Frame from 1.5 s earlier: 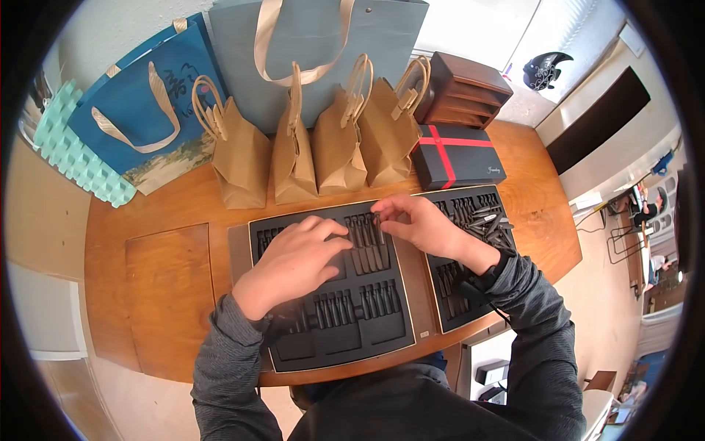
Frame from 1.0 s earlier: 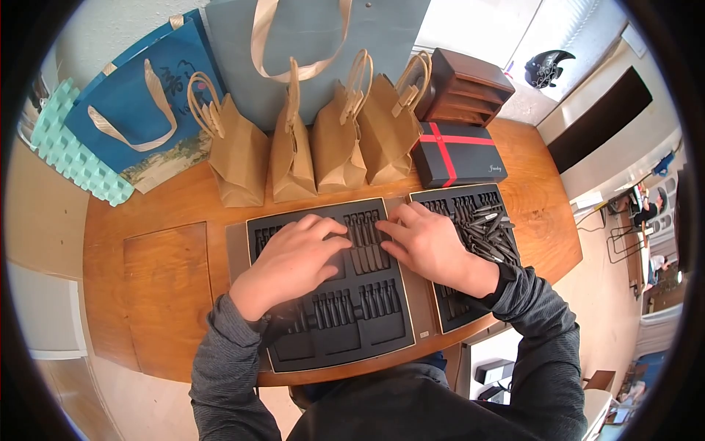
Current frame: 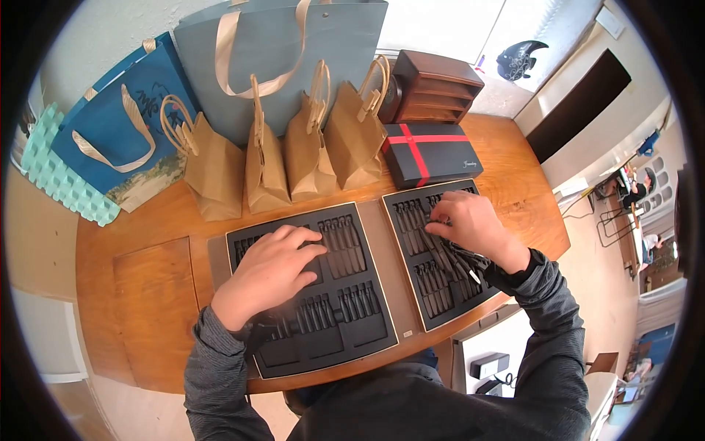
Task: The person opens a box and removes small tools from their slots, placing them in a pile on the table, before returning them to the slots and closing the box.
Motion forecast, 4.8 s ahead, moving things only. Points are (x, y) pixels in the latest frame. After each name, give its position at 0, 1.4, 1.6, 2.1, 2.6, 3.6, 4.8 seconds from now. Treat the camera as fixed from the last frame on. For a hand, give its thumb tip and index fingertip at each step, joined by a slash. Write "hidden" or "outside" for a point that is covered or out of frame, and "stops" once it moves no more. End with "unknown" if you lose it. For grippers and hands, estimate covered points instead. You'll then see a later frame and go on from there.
small dark metal tool: (437, 225) hidden hidden (351, 282) (342, 307) (349, 324) (350, 323)
right hand: (432, 228)/(440, 219) (371, 242)/(348, 225) (367, 243)/(347, 228) (355, 290)/(350, 276) (347, 305)/(344, 290) (375, 319)/(355, 306) (439, 236)/(441, 222)

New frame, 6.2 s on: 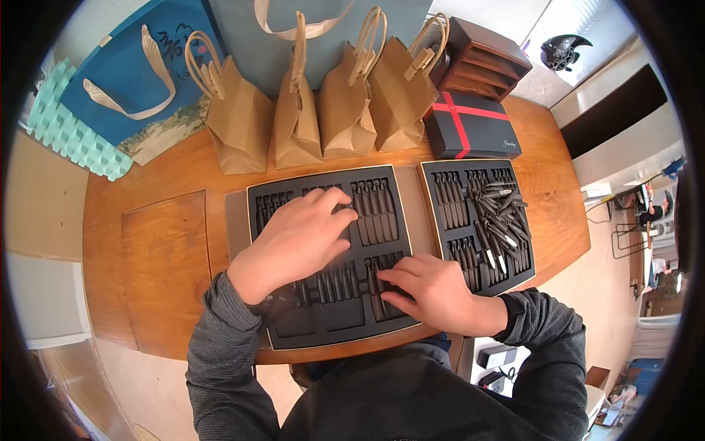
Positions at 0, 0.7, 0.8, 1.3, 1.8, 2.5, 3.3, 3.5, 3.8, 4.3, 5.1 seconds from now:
small dark metal tool: hidden hidden hidden hidden (487, 224) (477, 226) (392, 286) (392, 289) (392, 291) stops
right hand: (389, 295)/(384, 274) (386, 304)/(380, 276) (387, 309)/(380, 275) (390, 313)/(378, 275) (489, 232)/(492, 227) (475, 230)/(478, 226) (400, 271)/(400, 261) (403, 282)/(400, 269) (403, 299)/(398, 278) (403, 301)/(401, 277) (395, 315)/(391, 275)

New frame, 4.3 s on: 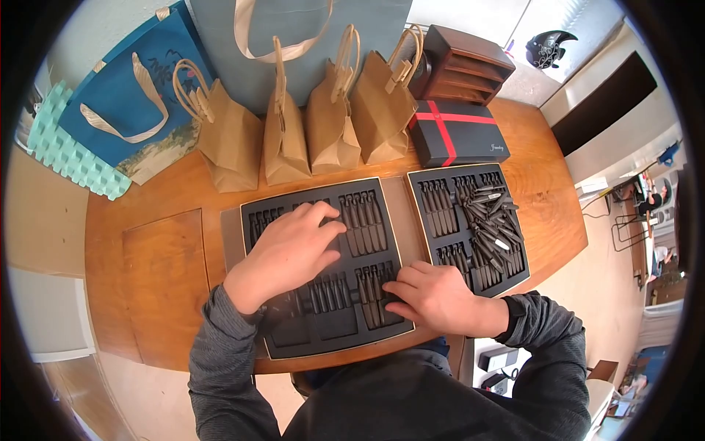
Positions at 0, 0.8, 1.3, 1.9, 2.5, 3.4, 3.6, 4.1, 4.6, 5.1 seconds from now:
small dark metal tool: hidden hidden hidden hidden hidden (468, 199) (471, 198) (352, 228) (395, 254) (389, 285)
small dark metal tool: hidden hidden hidden hidden hidden (470, 203) (476, 208) (336, 231) stops
right hand: (394, 309)/(390, 286) (386, 322)/(380, 284) (387, 324)/(379, 284) (398, 310)/(387, 292) (440, 268)/(431, 247) (470, 204)/(469, 195) (465, 191)/(464, 180) (349, 218)/(344, 212) (402, 257)/(388, 239) (401, 291)/(389, 266)

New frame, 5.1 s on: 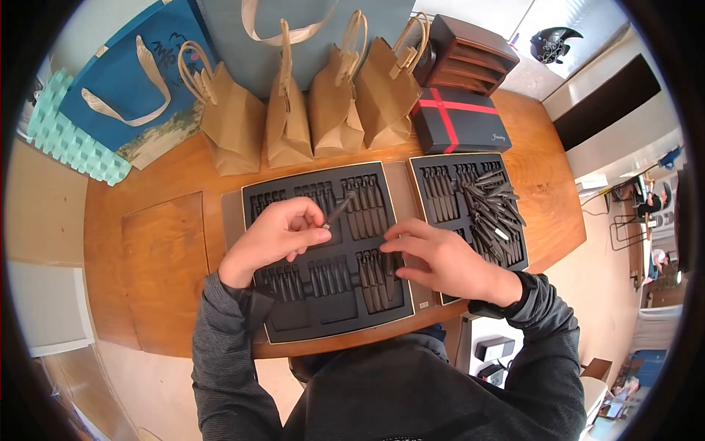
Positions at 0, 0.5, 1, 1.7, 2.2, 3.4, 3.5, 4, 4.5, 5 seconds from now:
small dark metal tool: (391, 268) (392, 272) (392, 274) (391, 278) (389, 282) stops
small dark metal tool: (338, 211) (339, 210) (339, 209) (339, 209) (339, 210) (338, 210) (339, 211) (339, 226) (405, 271) (395, 277)
right hand: (402, 274)/(391, 249) (397, 280)/(395, 241) (400, 286)/(391, 247) (401, 263)/(397, 246) (400, 283)/(389, 268) (393, 295)/(391, 280) (392, 288)/(390, 276) (358, 228)/(346, 211) (409, 249)/(407, 242) (400, 273)/(396, 253)

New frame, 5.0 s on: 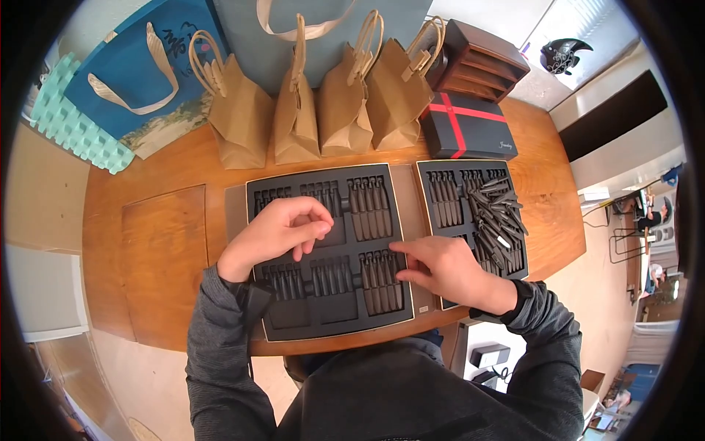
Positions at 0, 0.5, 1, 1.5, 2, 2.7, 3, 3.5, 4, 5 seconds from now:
bunch of dark metal tools: (490, 198) (490, 198) (490, 198) (490, 198) (490, 198) (490, 198) (489, 204) (476, 205) (471, 193) (349, 214)
right hand: (403, 276)/(400, 256) (409, 289)/(403, 272) (416, 294)/(399, 275) (413, 294)/(394, 274) (406, 297)/(380, 277) (483, 220)/(489, 185) (478, 218)/(480, 188) (479, 207)/(473, 195) (468, 201)/(467, 183) (339, 201)/(335, 189)

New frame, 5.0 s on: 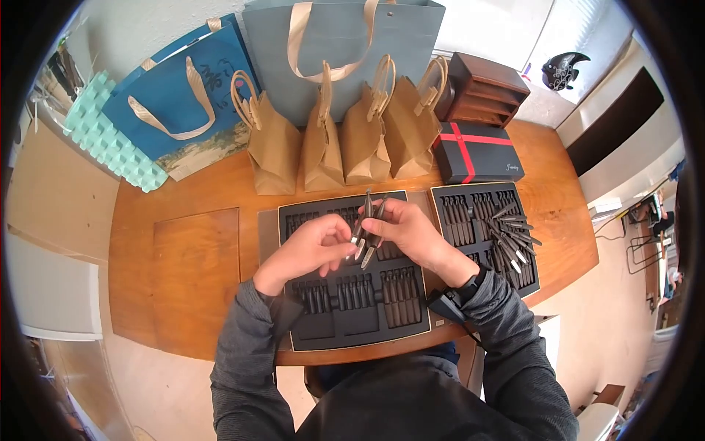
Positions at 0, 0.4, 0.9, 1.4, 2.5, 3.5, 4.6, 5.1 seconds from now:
bunch of dark metal tools: (371, 234) (384, 224) (385, 230) (386, 229) (387, 232) (385, 232) stops
small dark metal tool: (358, 226) (337, 229) (347, 245) (348, 228) (328, 225) (338, 243) (339, 250) (339, 250)
small dark metal tool: (368, 209) (378, 203) (378, 203) (378, 202) (377, 204) (375, 205) (368, 217) (341, 239)
left hand: (354, 248)/(347, 242) (329, 249)/(319, 244) (345, 251)/(332, 244) (346, 240)/(335, 231) (328, 231)/(323, 220) (334, 244)/(330, 228) (367, 199)/(363, 203) (338, 217)/(330, 218)
right hand: (363, 223)/(358, 214) (375, 212)/(370, 207) (375, 210)/(371, 207) (373, 212)/(374, 210) (373, 213)/(374, 212) (373, 216)/(370, 210) (366, 227)/(366, 219) (370, 218)/(366, 214)

